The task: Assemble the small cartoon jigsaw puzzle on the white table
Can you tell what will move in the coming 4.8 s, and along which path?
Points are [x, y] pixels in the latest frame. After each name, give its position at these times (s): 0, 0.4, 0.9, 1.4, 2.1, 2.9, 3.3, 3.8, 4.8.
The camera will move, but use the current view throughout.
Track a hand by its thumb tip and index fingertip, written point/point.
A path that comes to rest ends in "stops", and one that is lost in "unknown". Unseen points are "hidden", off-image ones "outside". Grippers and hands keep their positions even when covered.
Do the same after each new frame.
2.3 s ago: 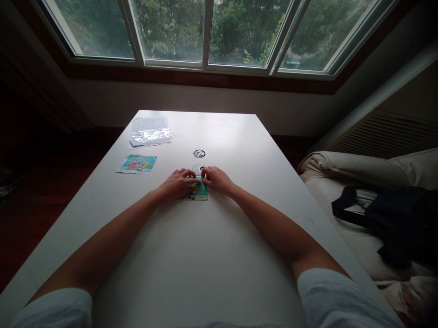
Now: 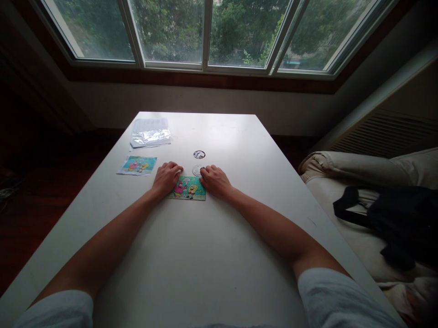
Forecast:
small green cartoon jigsaw puzzle: [188, 188] [188, 188] [188, 188] [188, 188] [189, 189] [190, 189] [190, 189] [185, 190] [208, 189]
left hand: [180, 173]/[184, 171] [180, 173]/[184, 171] [180, 173]/[184, 171] [180, 173]/[184, 171] [181, 173]/[184, 171] [191, 181]/[190, 169] [186, 175]/[188, 168] [178, 167]/[183, 166] [182, 171]/[185, 170]
right hand: [201, 179]/[202, 176] [200, 180]/[202, 176] [200, 179]/[202, 177] [203, 178]/[203, 177] [201, 180]/[203, 177] [201, 178]/[201, 176] [198, 179]/[199, 177] [187, 203]/[181, 185] [210, 200]/[203, 186]

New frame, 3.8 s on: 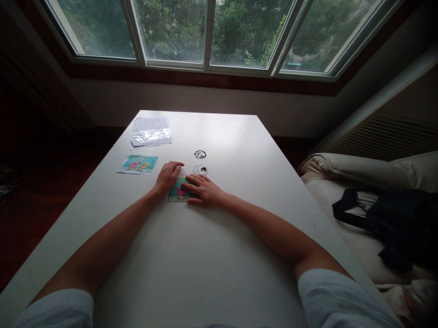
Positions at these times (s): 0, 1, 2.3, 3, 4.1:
small green cartoon jigsaw puzzle: [187, 190] [210, 189] [233, 169] stops
left hand: [180, 167]/[184, 166] [184, 171]/[186, 170] [183, 173]/[186, 173] [184, 174]/[187, 173] [196, 194]/[196, 176]
right hand: [188, 203]/[183, 184] [211, 200]/[204, 186] [220, 168]/[223, 160] [217, 170]/[223, 161] [208, 200]/[207, 186]

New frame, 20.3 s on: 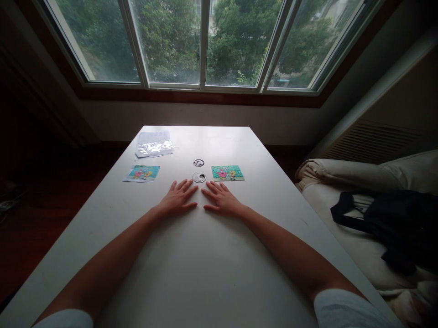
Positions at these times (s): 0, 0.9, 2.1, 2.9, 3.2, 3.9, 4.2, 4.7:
small green cartoon jigsaw puzzle: [227, 173] [227, 173] [227, 173] [227, 173] [227, 173] [224, 175] [220, 180] [220, 181]

